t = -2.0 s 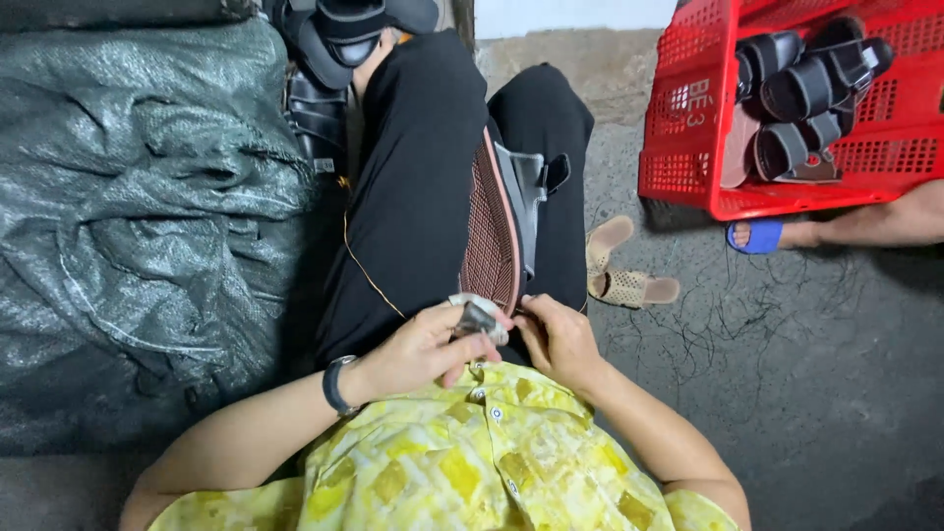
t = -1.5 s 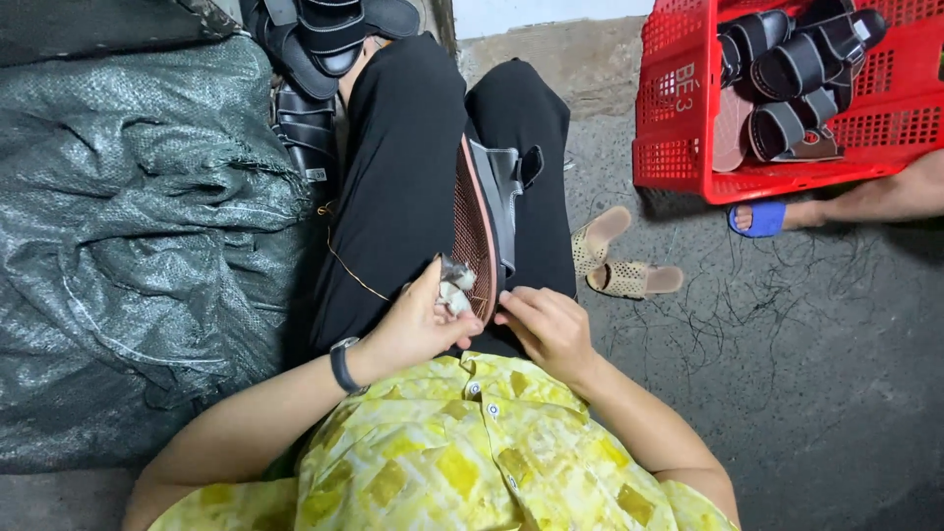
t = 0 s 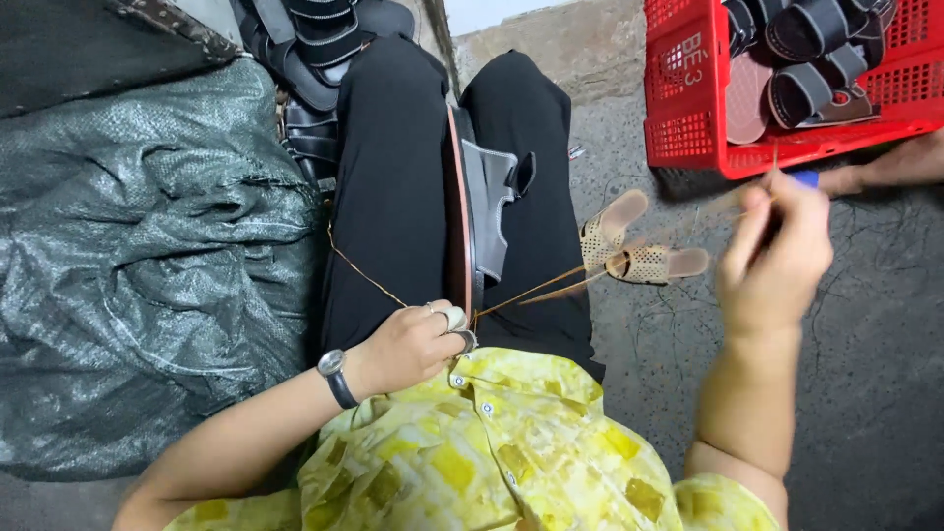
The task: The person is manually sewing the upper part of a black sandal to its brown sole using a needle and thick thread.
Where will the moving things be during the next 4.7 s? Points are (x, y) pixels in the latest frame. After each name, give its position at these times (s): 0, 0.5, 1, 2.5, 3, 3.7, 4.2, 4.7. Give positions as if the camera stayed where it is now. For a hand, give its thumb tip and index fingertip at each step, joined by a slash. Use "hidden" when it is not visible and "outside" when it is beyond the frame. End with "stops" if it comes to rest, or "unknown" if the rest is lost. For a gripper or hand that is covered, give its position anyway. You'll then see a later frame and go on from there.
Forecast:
thick tan thread: (516, 299) (465, 299) (436, 261) (405, 283) (517, 297) (455, 245) (463, 286) (460, 289)
sewing needle: (776, 156) (515, 332) hidden hidden hidden (501, 305) (493, 291) (473, 294)
left hand: (466, 345)/(450, 347) (435, 250)/(459, 253) (410, 179)/(397, 150) (502, 318)/(482, 327) (484, 342)/(447, 336) (426, 126)/(447, 163) (482, 302)/(472, 247) (492, 309)/(471, 266)
right hand: (709, 216)/(709, 209) (508, 307)/(497, 281) (514, 304)/(490, 275) (567, 319)/(532, 302) (747, 238)/(734, 226) (494, 291)/(480, 258) (529, 298)/(495, 279) (510, 306)/(499, 297)

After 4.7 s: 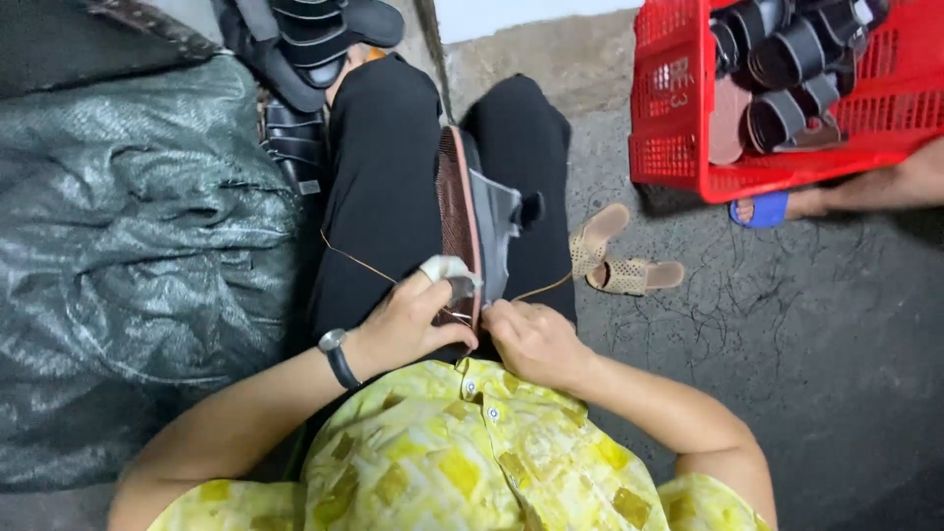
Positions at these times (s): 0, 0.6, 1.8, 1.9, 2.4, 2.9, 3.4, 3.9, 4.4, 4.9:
black sandal with brown sole: (475, 229) (481, 260) (489, 250) (487, 246) (485, 238) (485, 225) (484, 239) (492, 237) (486, 243) (484, 227)
thick tan thread: (451, 313) (461, 339) (486, 344) (491, 341) (440, 273) (468, 312) (471, 320) (406, 310) (514, 333) (466, 256)
sewing needle: (463, 316) (468, 344) (503, 344) (507, 344) (494, 326) (476, 315) (476, 321) (521, 331) hidden hidden
left hand: (484, 335)/(464, 291) (454, 342)/(449, 315) (463, 348)/(440, 358) (458, 302)/(441, 341) (413, 188)/(393, 164) (495, 336)/(475, 289) (471, 331)/(465, 312) (498, 339)/(476, 356) (470, 362)/(428, 335) (452, 176)/(454, 214)
right hand: (500, 330)/(489, 319) (486, 357)/(485, 337) (536, 344)/(523, 306) (518, 344)/(504, 309) (518, 336)/(499, 304) (511, 333)/(503, 316) (502, 341)/(498, 319) (556, 352)/(530, 336) (687, 280)/(688, 251) (512, 326)/(494, 325)

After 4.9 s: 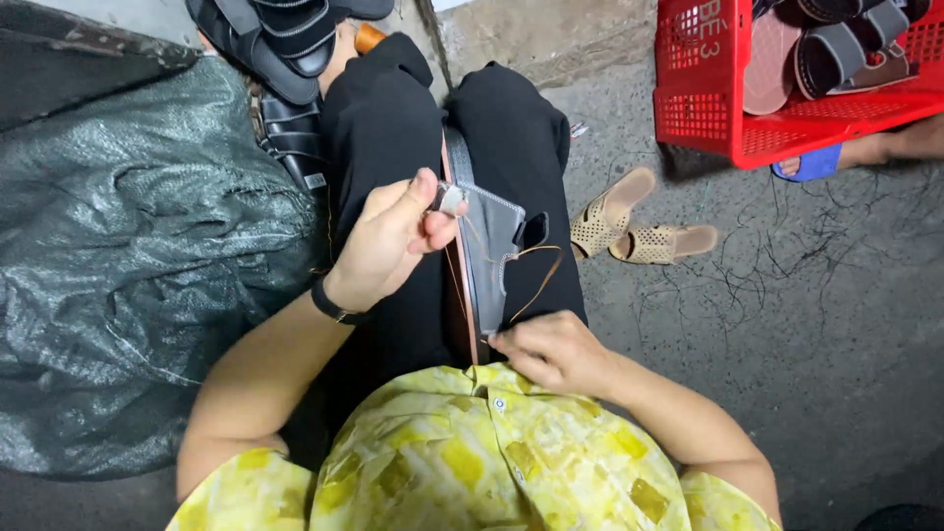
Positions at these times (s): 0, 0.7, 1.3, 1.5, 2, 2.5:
thick tan thread: (459, 288) (466, 337) (510, 312) (516, 315) (523, 306) (482, 341)
sewing needle: hidden (499, 345) (491, 334) (488, 331) (483, 323) (485, 341)
left hand: (438, 204)/(443, 243) (489, 361)/(458, 313) (478, 387)/(459, 369) (484, 366)/(459, 316) (493, 342)/(469, 293) (456, 352)/(467, 338)
right hand: (511, 357)/(493, 353) (516, 355)/(508, 333) (515, 351)/(508, 326) (521, 353)/(504, 325) (517, 337)/(500, 317) (502, 357)/(502, 333)

